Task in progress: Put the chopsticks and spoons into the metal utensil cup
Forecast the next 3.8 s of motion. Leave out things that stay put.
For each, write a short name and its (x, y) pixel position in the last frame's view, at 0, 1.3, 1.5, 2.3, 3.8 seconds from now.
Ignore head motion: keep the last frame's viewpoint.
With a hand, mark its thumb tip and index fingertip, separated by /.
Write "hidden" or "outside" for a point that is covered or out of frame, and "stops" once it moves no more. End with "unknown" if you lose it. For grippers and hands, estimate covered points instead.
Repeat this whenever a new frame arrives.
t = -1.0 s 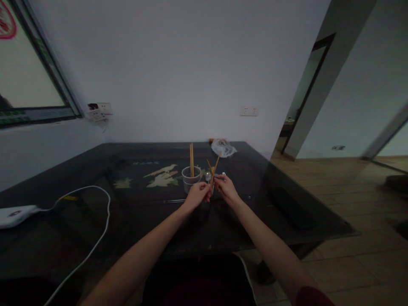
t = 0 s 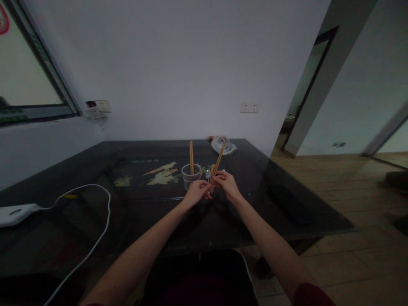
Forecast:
pair of wooden chopsticks: (217, 168) (219, 168) (216, 171) (206, 173) (199, 171)
left hand: (212, 185)/(212, 188) (215, 193)/(213, 197) (208, 181)/(207, 188) (207, 175)/(206, 173) (200, 168)/(198, 169)
right hand: (212, 178)/(215, 174) (215, 172)/(215, 175) (213, 174)/(213, 176) (205, 184)/(203, 183) (208, 179)/(206, 173)

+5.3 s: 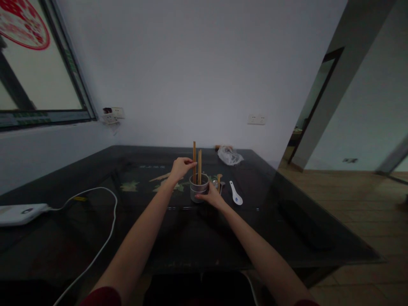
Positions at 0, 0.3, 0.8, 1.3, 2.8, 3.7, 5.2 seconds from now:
left hand: (197, 163)/(195, 165) (198, 167)/(196, 167) (198, 169)/(196, 170) (198, 170)/(196, 170) (198, 166)/(196, 169) (198, 167)/(196, 169) (215, 192)/(214, 195)
right hand: (196, 197)/(201, 179) (196, 197)/(201, 178) (196, 198)/(200, 180) (196, 198)/(201, 180) (196, 198)/(201, 179) (196, 198)/(201, 179) (211, 192)/(213, 177)

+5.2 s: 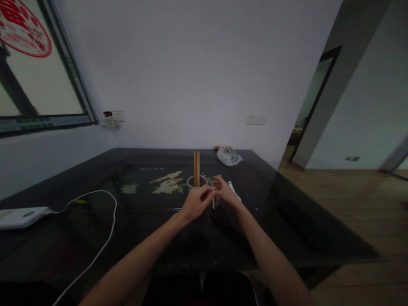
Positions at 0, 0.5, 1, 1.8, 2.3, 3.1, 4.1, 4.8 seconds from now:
left hand: (212, 193)/(212, 196) (217, 215)/(220, 207) (217, 219)/(219, 204) (218, 219)/(219, 205) (217, 220)/(219, 205) (217, 219)/(217, 206) (217, 220)/(219, 208) (218, 221)/(220, 209)
right hand: (209, 193)/(212, 178) (218, 190)/(217, 190) (215, 193)/(213, 194) (214, 196)/(214, 195) (216, 196)/(215, 195) (219, 194)/(217, 190) (218, 193)/(219, 188) (219, 191)/(220, 186)

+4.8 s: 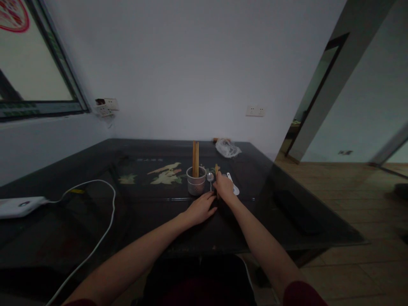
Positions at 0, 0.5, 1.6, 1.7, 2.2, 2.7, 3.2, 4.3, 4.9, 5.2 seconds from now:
pair of wooden chopsticks: (217, 181) (216, 179) (219, 179) (221, 178) (223, 175) (215, 174) (212, 174) (212, 174) (214, 176) (215, 176)
left hand: (216, 209)/(219, 198) (218, 197)/(220, 193) (222, 201)/(221, 199) (222, 202)/(222, 200) (219, 204)/(220, 201) (213, 194)/(213, 194) (211, 191)/(212, 192) (211, 191)/(211, 193) (195, 172)/(194, 167) (196, 181)/(187, 166)
right hand: (218, 181)/(218, 176) (215, 179)/(216, 176) (220, 168)/(221, 167) (222, 167)/(221, 168) (225, 166)/(221, 167) (213, 171)/(213, 172) (210, 174)/(210, 175) (211, 175)/(211, 174) (214, 172)/(213, 173) (215, 171)/(214, 172)

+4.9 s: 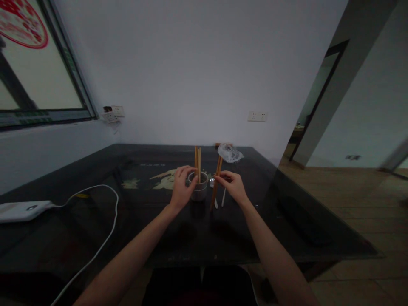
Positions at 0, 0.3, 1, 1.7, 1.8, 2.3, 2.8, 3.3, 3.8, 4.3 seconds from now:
pair of wooden chopsticks: (216, 182) (217, 182) (220, 151) (203, 160) (204, 161) (204, 164) (202, 165) stops
left hand: (197, 178)/(197, 173) (198, 187)/(189, 172) (203, 193)/(197, 179) stops
right hand: (216, 178)/(216, 178) (217, 177)/(216, 177) (222, 146)/(221, 147) (200, 155)/(201, 157) (201, 156)/(202, 158) (202, 160)/(203, 162) (199, 163)/(202, 164) (199, 164)/(201, 166) stops

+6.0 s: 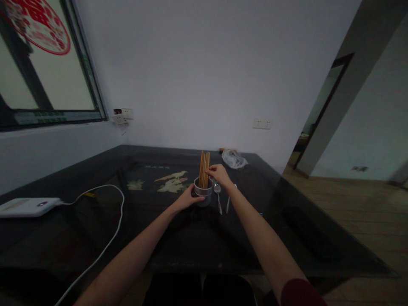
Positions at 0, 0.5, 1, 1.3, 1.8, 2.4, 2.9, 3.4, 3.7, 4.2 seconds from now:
left hand: (205, 198)/(202, 183) (205, 199)/(202, 184) (204, 200)/(200, 181) (200, 192)/(195, 174) (194, 182)/(195, 176) (215, 213)/(221, 211) (228, 204)/(229, 203) (223, 209)/(221, 204) (222, 213)/(219, 209) (221, 208)/(220, 203)
right hand: (206, 171)/(206, 173) (213, 167)/(212, 174) (229, 182)/(226, 187) (229, 184)/(227, 190) (229, 184)/(227, 191) (232, 186)/(230, 189) stops

